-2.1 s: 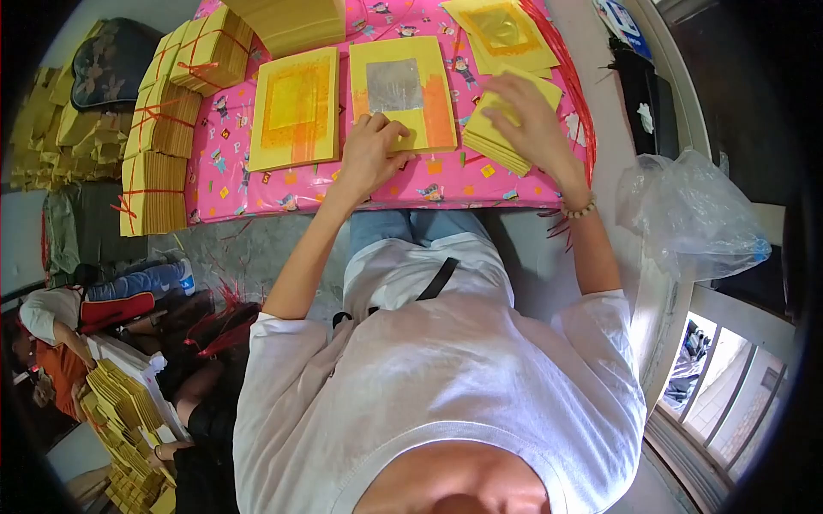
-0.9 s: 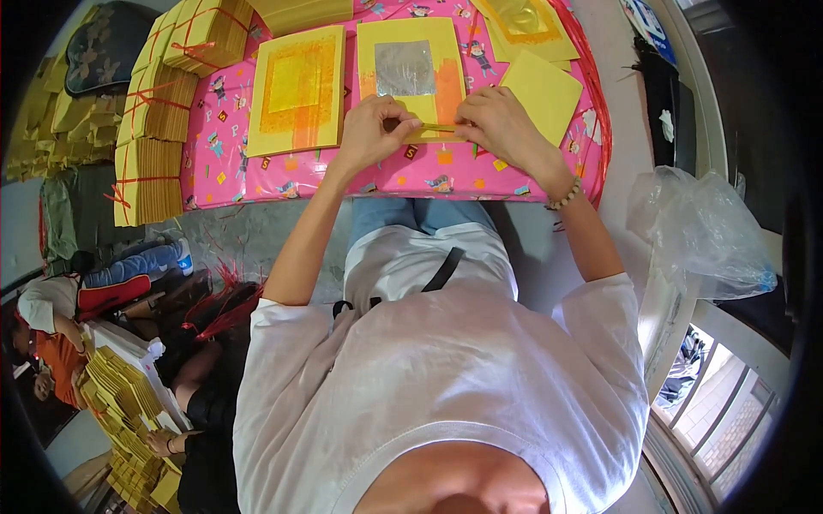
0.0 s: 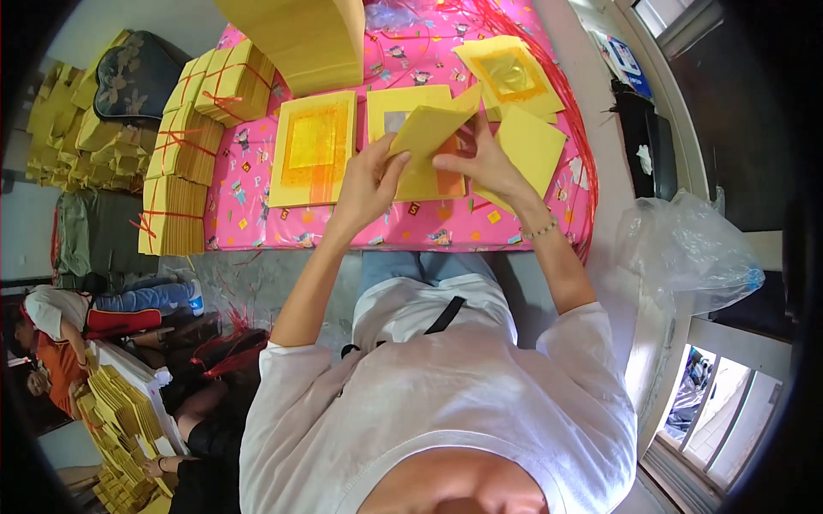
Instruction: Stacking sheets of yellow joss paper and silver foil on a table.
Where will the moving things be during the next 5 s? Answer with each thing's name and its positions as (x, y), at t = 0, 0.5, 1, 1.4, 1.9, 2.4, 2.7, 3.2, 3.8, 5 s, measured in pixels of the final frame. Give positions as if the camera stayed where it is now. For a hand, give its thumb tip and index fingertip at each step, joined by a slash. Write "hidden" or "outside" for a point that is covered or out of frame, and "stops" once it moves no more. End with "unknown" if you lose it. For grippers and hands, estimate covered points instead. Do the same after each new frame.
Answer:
yellow joss paper sheets with silver foil: (428, 135) (444, 147) (461, 148) (472, 145) (479, 145) (488, 141) (492, 145) (497, 165) (498, 146) (525, 152)
left hand: (403, 156)/(405, 137) (420, 149)/(399, 125) (446, 137)/(443, 117) (462, 127)/(462, 126) (469, 126)/(470, 123) (472, 131)/(466, 112) (473, 143)/(466, 113) (476, 155)/(468, 124) (484, 127)/(480, 107) (509, 129)/(505, 109)
right hand: (439, 152)/(462, 109) (444, 168)/(450, 128) (472, 143)/(474, 121) (489, 128)/(480, 120) (493, 128)/(484, 121) (506, 127)/(493, 117) (511, 140)/(501, 127) (534, 131)/(524, 124) (516, 144)/(509, 144) (556, 136)/(547, 141)

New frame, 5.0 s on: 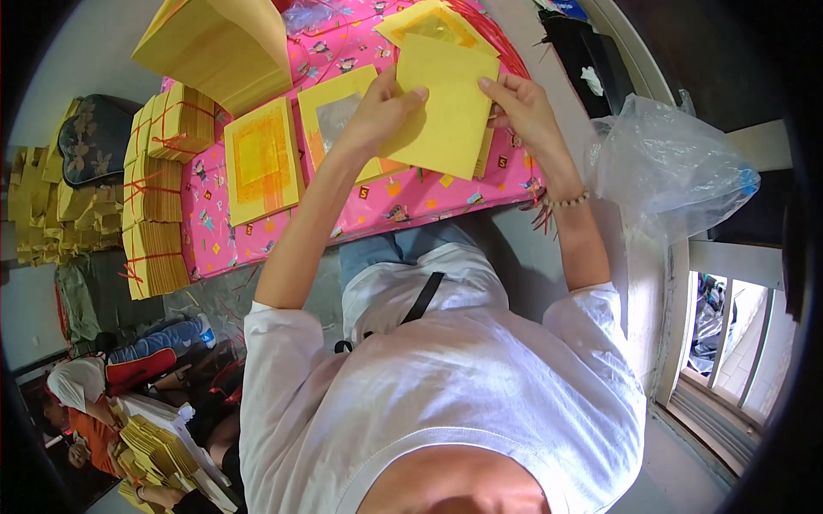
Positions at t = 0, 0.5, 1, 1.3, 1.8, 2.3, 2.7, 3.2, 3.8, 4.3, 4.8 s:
yellow joss paper sheets with silver foil: (444, 105) (458, 107) (464, 119) (462, 118) (456, 117) (444, 101) stops
yellow joss paper sheets with silver foil: (338, 120) (338, 120) (338, 120) (338, 120) (338, 120) (338, 120) (347, 127) (347, 126) (347, 124) (326, 111) (322, 155)
left hand: (427, 88)/(423, 71) (450, 93)/(443, 90) (453, 105)/(439, 96) (456, 106)/(439, 95) (412, 114)/(403, 99) (376, 175)/(369, 155) (369, 176)/(364, 165) (369, 166)/(365, 165) (374, 171)/(361, 155) (301, 132)/(297, 121) (297, 148)/(298, 134)
right hand: (480, 81)/(475, 89) (481, 96)/(484, 100) (482, 108)/(491, 108) (485, 112)/(502, 85) (484, 108)/(500, 82) (451, 95)/(453, 72) (410, 155)/(401, 145) (407, 156)/(408, 149) (391, 141)/(400, 138) (339, 131)/(375, 82) (335, 178)/(328, 138)

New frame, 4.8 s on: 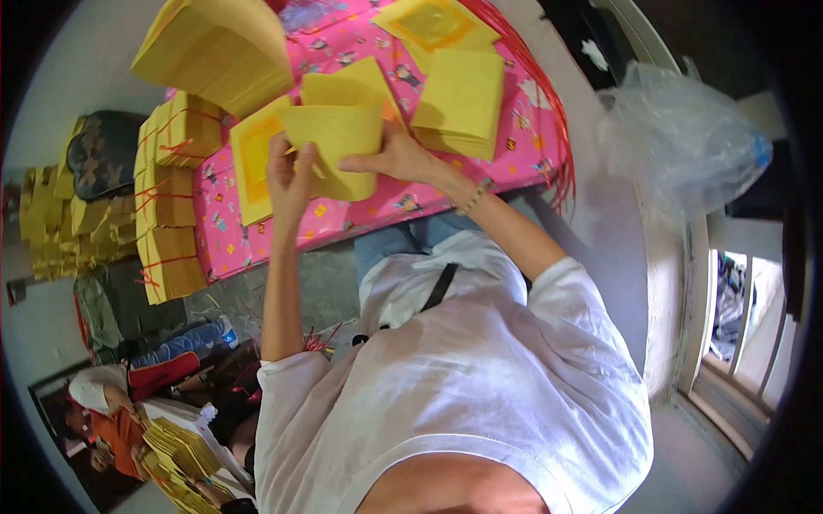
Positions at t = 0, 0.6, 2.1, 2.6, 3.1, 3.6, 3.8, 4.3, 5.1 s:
yellow joss paper sheets with silver foil: (332, 148) (370, 127) (401, 120) (411, 104) (413, 98) (420, 102) (422, 106) (426, 114) (432, 128)
left hand: (306, 142)/(306, 128) (339, 130)/(330, 108) (367, 62)/(375, 47) (386, 94)/(389, 91) (386, 87)/(389, 83) (388, 101)/(384, 84) (391, 106)/(386, 85) (391, 107)/(387, 87) (399, 116)/(394, 92)
right hand: (345, 169)/(337, 130) (373, 140)/(380, 104) (412, 103)/(403, 99) (420, 88)/(412, 82) (420, 83)/(414, 76) (437, 100)/(427, 88) (441, 108)/(434, 90) (458, 95)/(438, 92) (475, 72)/(471, 81)

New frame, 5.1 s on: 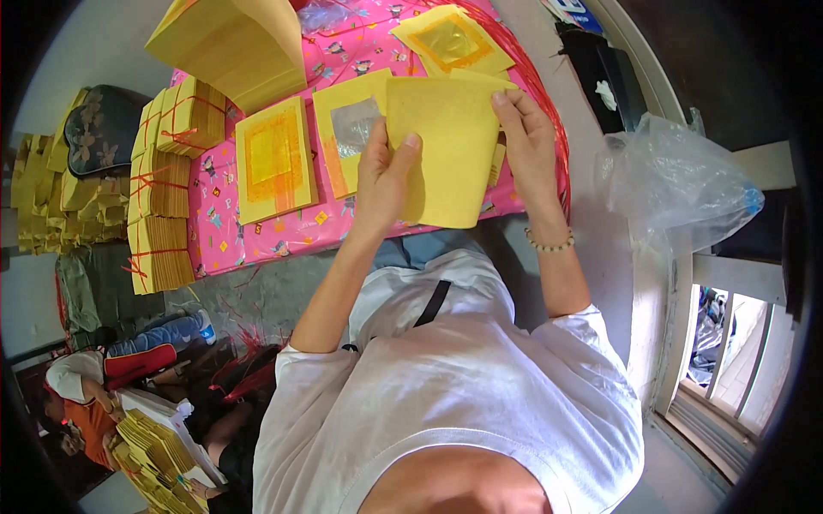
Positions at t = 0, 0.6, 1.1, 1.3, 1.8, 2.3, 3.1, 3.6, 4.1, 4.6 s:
yellow joss paper sheets with silver foil: (444, 149) (449, 132) (468, 98) (471, 94) (473, 111) (482, 124) (483, 126) (480, 122) stops
left hand: (415, 135)/(411, 109) (419, 103)/(421, 87) (442, 74)/(442, 61) (447, 71)/(446, 57) (458, 93)/(454, 96) (464, 105)/(447, 101) (464, 104)/(443, 93) (461, 105)/(442, 92) (463, 104)/(445, 93) (449, 104)/(431, 91)
right hand: (494, 100)/(487, 108) (472, 134)/(463, 129) (486, 130)/(476, 124) (492, 128)/(487, 123) (491, 124)/(497, 126) (491, 133)/(502, 134) (488, 134)/(506, 103) stops

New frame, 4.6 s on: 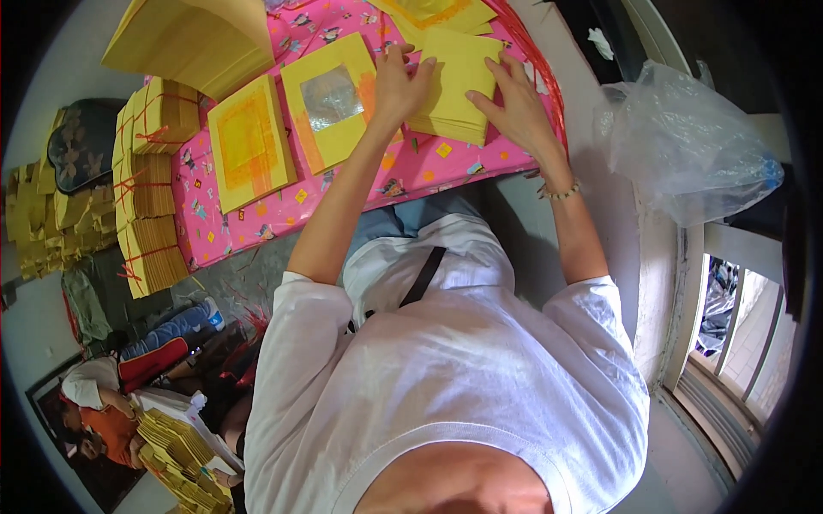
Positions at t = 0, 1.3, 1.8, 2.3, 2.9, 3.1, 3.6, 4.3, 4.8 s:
yellow joss paper sheets with silver foil: (457, 77) (398, 56) stops
yellow joss paper sheets with silver foil: (333, 102) (344, 100) (344, 100) (339, 99) (333, 118) (340, 115) (358, 110) (363, 88) (392, 93)
left hand: (429, 62)/(409, 51) (357, 141)/(357, 140) (356, 141)/(356, 139) (355, 132)/(348, 121) (294, 136)/(302, 120) (294, 126)/(282, 111) (317, 110)/(317, 89) (325, 75)/(329, 70) (349, 94)/(324, 63)
right hand: (473, 96)/(493, 61) (392, 115)/(396, 108) (390, 120)/(388, 110) (370, 116)/(359, 95) (333, 145)/(335, 84) (337, 150)/(332, 103) (350, 121)/(349, 82) (350, 78)/(351, 63) (384, 84)/(381, 68)

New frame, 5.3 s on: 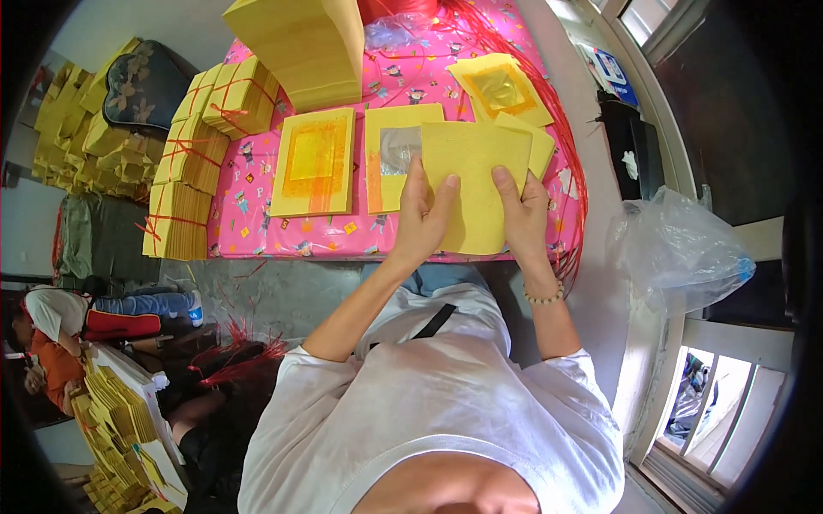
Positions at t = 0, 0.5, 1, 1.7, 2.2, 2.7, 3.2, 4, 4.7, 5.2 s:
yellow joss paper sheets with silver foil: (473, 186) (473, 191) (473, 189) (484, 160) (488, 152) (480, 141) (506, 151) (510, 170) stops
left hand: (455, 175)/(448, 149) (460, 177)/(459, 156) (458, 168)/(455, 148) (471, 135)/(468, 121) (476, 127)/(473, 111) (465, 114)/(461, 100) (501, 124)/(493, 127) (508, 150)/(488, 142) stops
right hand: (497, 170)/(488, 158) (500, 170)/(490, 160) (521, 150)/(515, 160) (510, 163)/(505, 159) (505, 177)/(501, 171) (500, 190)/(497, 194) (542, 139)/(539, 153) (539, 159)/(548, 167) (541, 157)/(552, 161) (543, 157)/(559, 153)

